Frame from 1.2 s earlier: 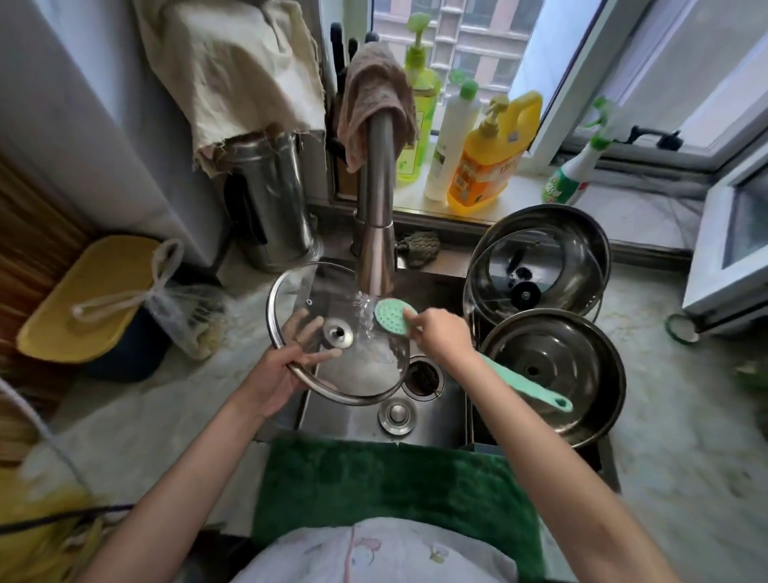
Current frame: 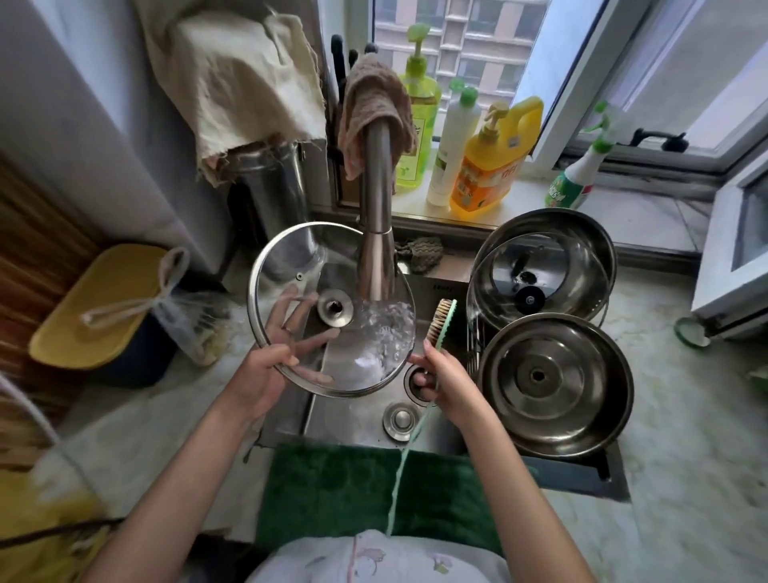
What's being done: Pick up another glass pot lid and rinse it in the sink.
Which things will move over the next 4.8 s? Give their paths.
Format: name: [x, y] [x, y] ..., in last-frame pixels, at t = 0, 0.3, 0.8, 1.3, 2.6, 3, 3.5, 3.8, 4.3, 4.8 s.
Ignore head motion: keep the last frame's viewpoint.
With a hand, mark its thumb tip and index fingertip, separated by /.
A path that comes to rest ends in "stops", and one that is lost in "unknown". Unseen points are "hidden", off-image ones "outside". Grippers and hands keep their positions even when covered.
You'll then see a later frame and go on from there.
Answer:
glass pot lid with steel rim: [332, 309] [344, 301] [366, 303] [350, 314] [405, 320] [371, 362] [337, 379] [341, 375] [353, 380] [353, 372]
green long-handled dish brush: [422, 406] [424, 396] [460, 375] [449, 418] [499, 388] [485, 364] [402, 271] [409, 283] [443, 343] [446, 385]
left hand: [301, 363]/[305, 289] [312, 357]/[318, 284] [326, 347]/[342, 298] [314, 352]/[329, 291] [363, 360]/[380, 316] [344, 369]/[351, 342] [315, 387]/[311, 362] [315, 383]/[314, 359] [328, 387]/[330, 374] [335, 378]/[336, 362]
right hand: [421, 342]/[418, 349] [441, 320]/[425, 336] [461, 304]/[446, 312] [444, 327]/[428, 345] [473, 333]/[481, 330] [466, 309]/[454, 308] [393, 246]/[391, 242] [393, 252]/[390, 247] [450, 351]/[454, 325] [455, 398]/[455, 378]

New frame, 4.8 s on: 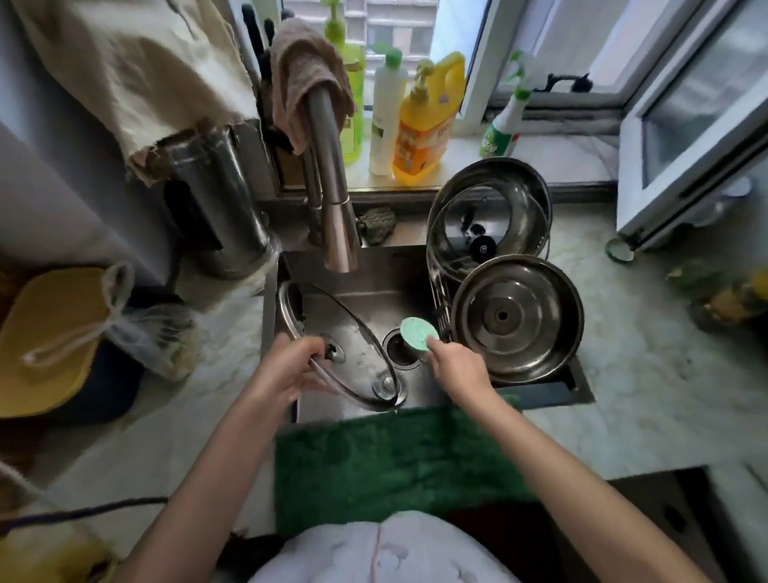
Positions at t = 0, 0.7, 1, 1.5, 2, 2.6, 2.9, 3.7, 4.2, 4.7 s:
glass pot lid with steel rim: [338, 346] [433, 336] [443, 331] [434, 331] [457, 299] [566, 269] [582, 276] [623, 320] [613, 324] [624, 343]
green long-handled dish brush: [426, 340] [619, 336] stops
domed stainless steel pot lid: [516, 319] [516, 319] [516, 319] [516, 319] [516, 319] [516, 319] [516, 319] [523, 320] [570, 237] [637, 211]
left hand: [323, 355]/[321, 340] [418, 356]/[399, 323] [432, 359]/[403, 320] [411, 345]/[417, 334] [411, 297]/[421, 276] [522, 292]/[557, 267] [552, 271]/[579, 241] [489, 273]/[502, 270] [525, 217]/[547, 183] [560, 222]/[577, 191]
right hand: [436, 351]/[432, 334] [596, 298]/[606, 287] [591, 287]/[602, 285] [455, 395]/[433, 352] [466, 298]/[458, 291] [627, 229]/[573, 246] [595, 275]/[620, 233] [659, 297]/[659, 295] [645, 301]/[649, 293] [666, 312]/[651, 301]

